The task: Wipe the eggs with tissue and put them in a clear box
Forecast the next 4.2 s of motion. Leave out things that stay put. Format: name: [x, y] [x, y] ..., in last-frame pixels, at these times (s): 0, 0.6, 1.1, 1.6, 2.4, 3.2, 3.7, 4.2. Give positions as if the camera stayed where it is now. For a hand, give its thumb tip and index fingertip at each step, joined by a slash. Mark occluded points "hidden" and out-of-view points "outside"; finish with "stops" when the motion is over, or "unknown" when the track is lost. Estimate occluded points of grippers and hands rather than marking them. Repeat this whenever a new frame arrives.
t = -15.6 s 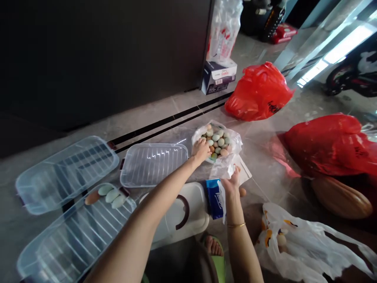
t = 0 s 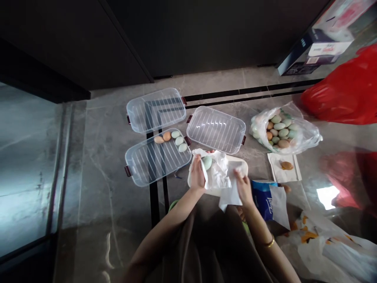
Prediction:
pale green egg: [207, 163] [217, 166] [233, 173] [233, 168] [231, 168] [233, 173] [232, 175] hidden
white tissue sheet: [232, 186] [220, 168] [226, 181] [232, 163] [236, 168] [231, 180] [230, 178] [230, 177]
left hand: [200, 156]/[210, 152] [213, 167]/[225, 159] [212, 165]/[216, 154] [234, 176]/[233, 162] [227, 167]/[230, 169] [231, 178]/[235, 172] [234, 183]/[236, 169] [226, 177]/[235, 167]
right hand: [238, 169]/[236, 173] [224, 169]/[218, 160] [237, 163]/[225, 161] [245, 163]/[235, 159] [247, 161]/[239, 160] [237, 163]/[234, 165] unknown

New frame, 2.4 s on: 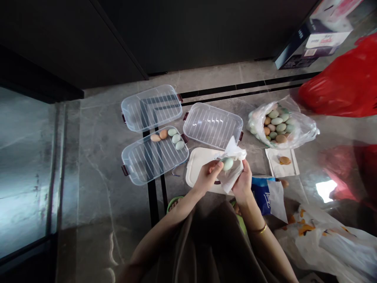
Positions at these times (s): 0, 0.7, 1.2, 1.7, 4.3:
white tissue sheet: [233, 164] [228, 176] [227, 174] [226, 172] [230, 175]
left hand: [223, 163]/[227, 165] [227, 174]/[231, 168] [230, 179]/[232, 164] [222, 173]/[230, 162] [228, 180]/[240, 169]
right hand: [243, 156]/[235, 156] [234, 159]/[231, 160] unknown

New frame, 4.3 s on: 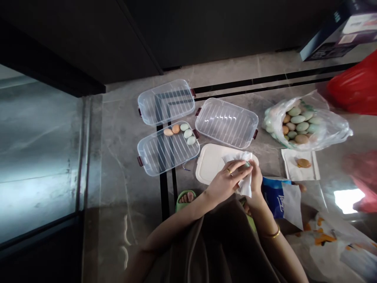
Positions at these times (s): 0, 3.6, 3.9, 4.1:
pale green egg: hidden [190, 146] [201, 144] hidden
white tissue sheet: [243, 174] hidden hidden [274, 159]
left hand: [241, 178]/[255, 168] [194, 148]/[186, 142] [239, 146]/[244, 142] [270, 139]/[271, 144]

